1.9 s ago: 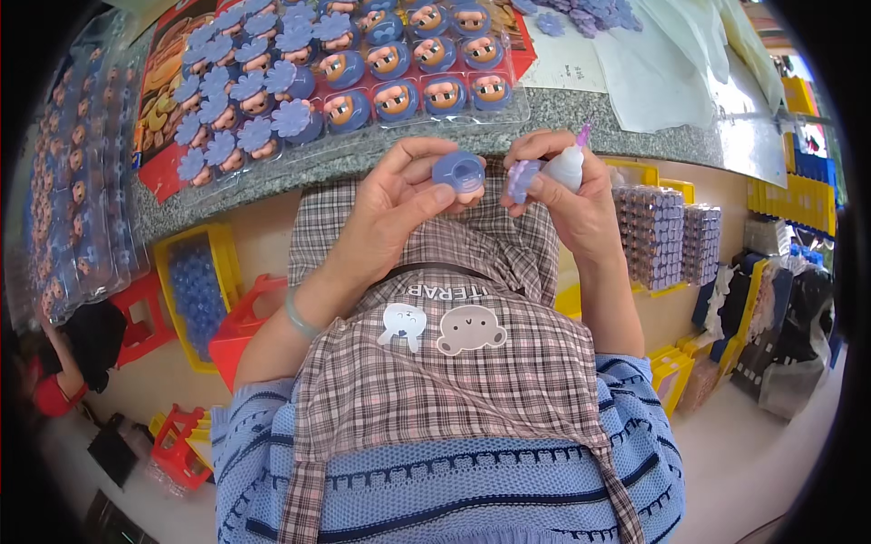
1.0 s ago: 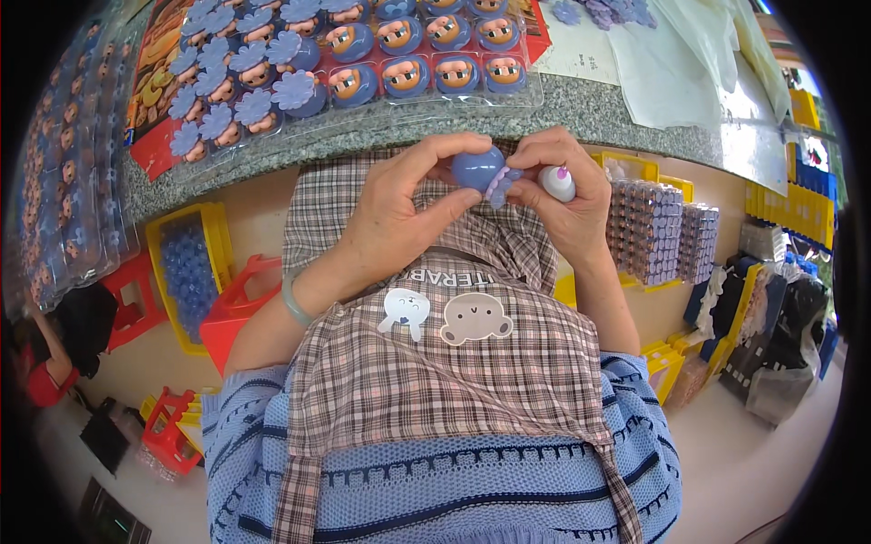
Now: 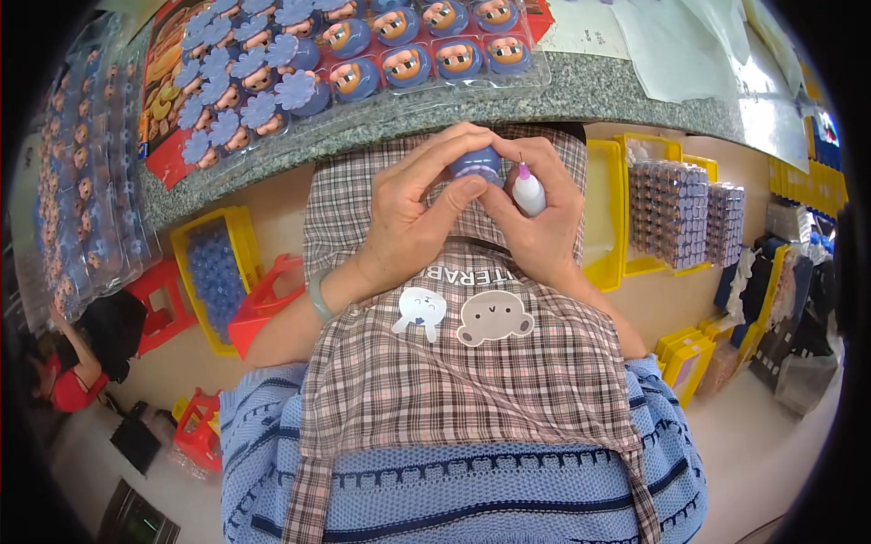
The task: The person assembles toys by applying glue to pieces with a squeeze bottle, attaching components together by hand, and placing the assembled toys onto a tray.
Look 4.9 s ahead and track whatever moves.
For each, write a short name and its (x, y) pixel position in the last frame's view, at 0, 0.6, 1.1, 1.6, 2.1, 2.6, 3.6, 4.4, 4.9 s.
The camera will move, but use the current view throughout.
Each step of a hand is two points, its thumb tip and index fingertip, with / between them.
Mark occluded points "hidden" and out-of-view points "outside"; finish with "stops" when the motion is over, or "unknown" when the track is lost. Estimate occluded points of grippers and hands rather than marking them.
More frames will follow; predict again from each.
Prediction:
white glue squeeze bottle: (528, 192) (547, 202) (542, 195) (547, 204) (547, 197) (554, 171) (647, 49) (664, 65) (677, 50)
blue doll head: (475, 165) (466, 152) (500, 170) (506, 174) (507, 175) (502, 156) (599, 44) (616, 56) (636, 38)
purple flower-shaped cap: (476, 175) (475, 158) (498, 143) (506, 146) (506, 148) (503, 133) (611, 29) (629, 43) (648, 28)
left hand: (478, 184)/(486, 142) (454, 135)/(479, 120) (498, 190)/(492, 106) (499, 198)/(494, 121) (504, 198)/(498, 122) (487, 183)/(482, 108) (486, 186)/(500, 152) (482, 197)/(497, 169) (448, 193)/(459, 167)
right hand: (480, 189)/(493, 143) (490, 197)/(510, 125) (485, 203)/(508, 123) (475, 218)/(515, 127) (485, 214)/(509, 129) (497, 192)/(513, 109) (619, 40)/(620, 40) (630, 49)/(632, 50) (649, 33)/(651, 35)

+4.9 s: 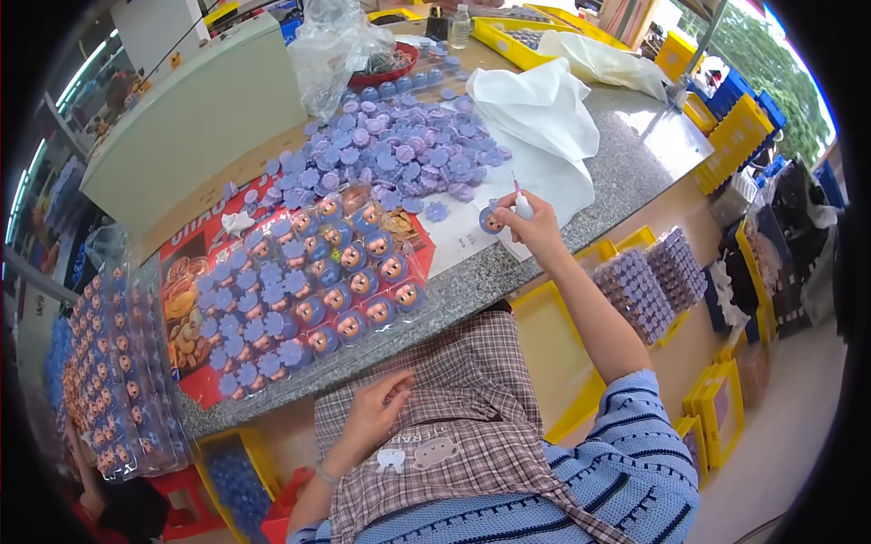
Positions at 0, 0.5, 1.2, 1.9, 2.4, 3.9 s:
white glue squeeze bottle: (523, 205) (520, 194) (520, 204) (458, 203) (371, 166) (371, 178)
blue doll head: (491, 220) (483, 211) (489, 223) (422, 228) (352, 192) (357, 193)
purple flower-shaped cap: (497, 205) (489, 195) (493, 205) (425, 209) (351, 177) (353, 185)
right hand: (497, 210)/(502, 208) (494, 199)/(493, 188) (499, 206)/(491, 200) (432, 216)/(427, 201) (354, 183)/(356, 168) (360, 195)/(359, 187)

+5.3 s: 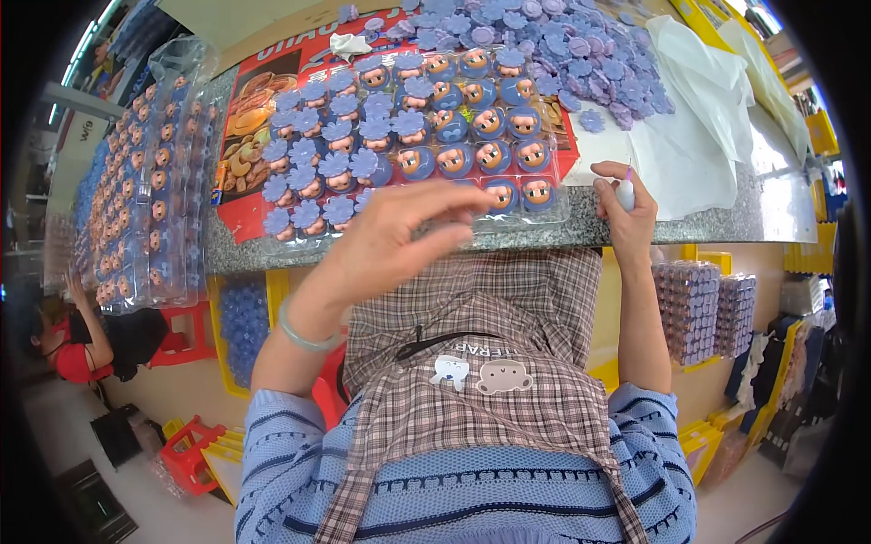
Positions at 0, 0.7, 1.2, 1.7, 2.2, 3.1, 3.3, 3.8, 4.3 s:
white glue squeeze bottle: (625, 192) (602, 208) (600, 207) (597, 207) (596, 206) (592, 209) (607, 207) (594, 231) (591, 259)
blue doll head: (437, 65) (437, 65) (437, 65) (437, 65) (437, 65) (440, 41) (436, 1) (492, 250) (489, 259)
left hand: (464, 231)/(484, 201) (435, 61)/(428, 47) (439, 61)/(432, 64) (439, 59)/(432, 61) (407, 146)/(411, 134) (442, 47)/(429, 39) (421, 2)/(424, 6) (479, 244)/(494, 219) (474, 263)/(493, 228)
right hand: (598, 179)/(599, 170) (585, 192)/(588, 187) (583, 190)/(585, 184) (582, 193)/(584, 185) (582, 193)/(584, 185) (584, 197)/(582, 188) (587, 193)/(594, 180) (585, 227)/(584, 210) (574, 269)/(595, 227)

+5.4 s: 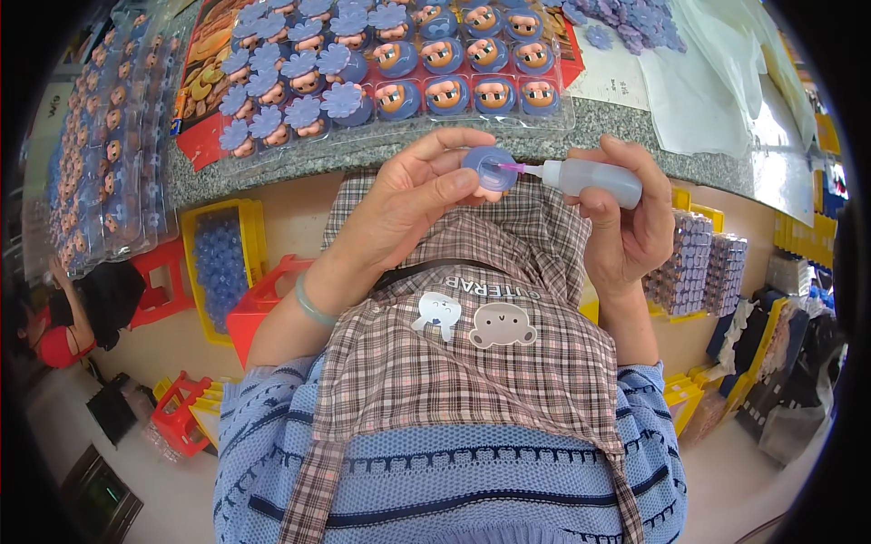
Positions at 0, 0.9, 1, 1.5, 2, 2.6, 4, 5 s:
white glue squeeze bottle: (589, 181) (578, 192) (578, 192) (597, 197) (585, 189) (617, 121) (581, 169) (558, 188)
blue doll head: (489, 171) (470, 150) (477, 153) (479, 157) (472, 156) (471, 153) (487, 163) (487, 176)
purple flower-shaped cap: (599, 37) (599, 37) (599, 37) (599, 37) (599, 37) (599, 37) (528, 175) (501, 186)
left hand: (474, 170)/(490, 137) (474, 171)/(460, 124) (476, 174)/(466, 127) (478, 176)/(472, 133) (476, 181)/(460, 131) (469, 173)/(457, 132) (485, 184)/(493, 134) (483, 201)/(499, 153)
right hand: (584, 191)/(613, 133) (552, 201)/(595, 152) (555, 201)/(593, 150) (572, 210)/(611, 161) (563, 197)/(598, 151) (602, 122)/(616, 106) (539, 176)/(536, 151) (511, 187)/(516, 169)

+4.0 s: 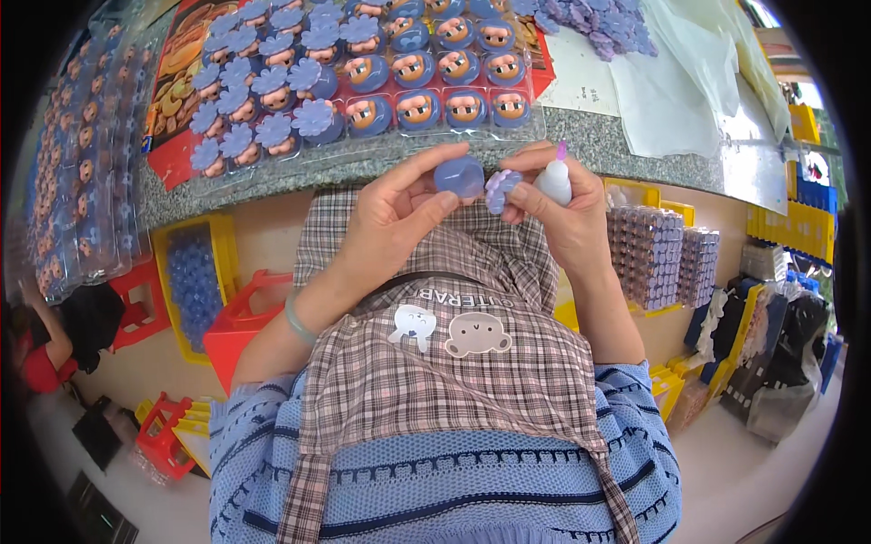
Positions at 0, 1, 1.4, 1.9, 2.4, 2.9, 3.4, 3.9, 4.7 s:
white glue squeeze bottle: (553, 181) (529, 199) (507, 218) (511, 223) (513, 236) (498, 237) (530, 207) (527, 211) (523, 217)
blue doll head: (459, 178) (458, 191) (453, 193) (450, 197) (475, 213) (466, 209) outside outside hidden
purple flower-shaped cap: (501, 190) (473, 201) (456, 201) (456, 203) (477, 191) (469, 186) outside outside hidden
left hand: (457, 199)/(464, 148) (455, 215)/(470, 168) (454, 209)/(463, 172) (445, 192)/(460, 168) (474, 232)/(475, 162) (466, 238)/(460, 162) outside outside outside
right hand: (510, 189)/(508, 165) (483, 200)/(487, 182) (459, 214)/(470, 183) (459, 226)/(475, 174) (464, 243)/(484, 168) (453, 233)/(480, 168) (489, 204)/(511, 149) unknown

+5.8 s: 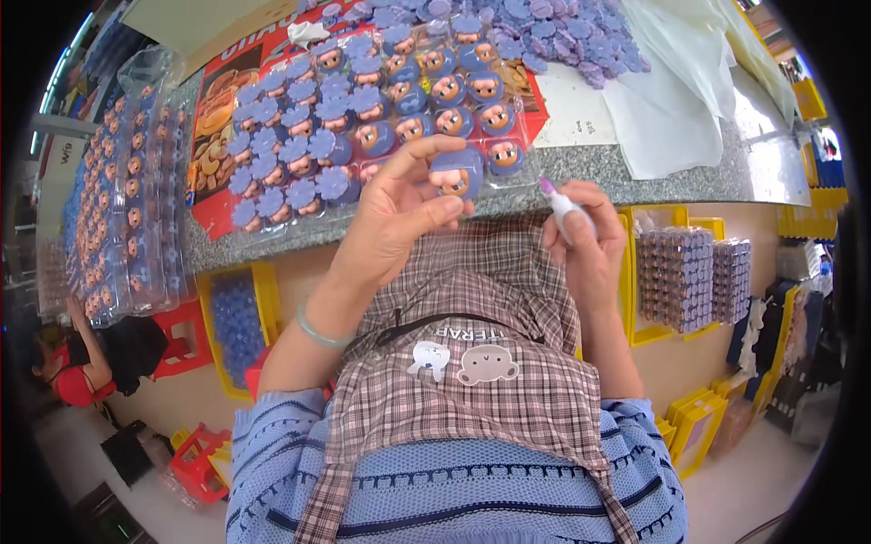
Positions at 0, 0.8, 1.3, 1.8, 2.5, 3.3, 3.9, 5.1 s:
white glue squeeze bottle: (569, 215) (572, 233) (566, 237) (566, 238) (547, 237) (559, 237) (579, 205) (587, 82)
blue doll head: (456, 175) (474, 223) (480, 230) (476, 229) (468, 211) (466, 212) (468, 204) (466, 218)
left hand: (455, 195)/(457, 144) (457, 222)/(479, 188) (465, 229)/(488, 198) (465, 230)/(478, 202) (463, 220)/(466, 180) (463, 226)/(462, 182) (463, 221)/(464, 180) (458, 231)/(462, 196)
right hand: (567, 212)/(568, 190) (582, 239)/(588, 188) (573, 247)/(580, 197) (547, 250)/(576, 211) (526, 249)/(554, 207) (562, 243)/(574, 204) (568, 209)/(583, 182) (571, 81)/(566, 62)

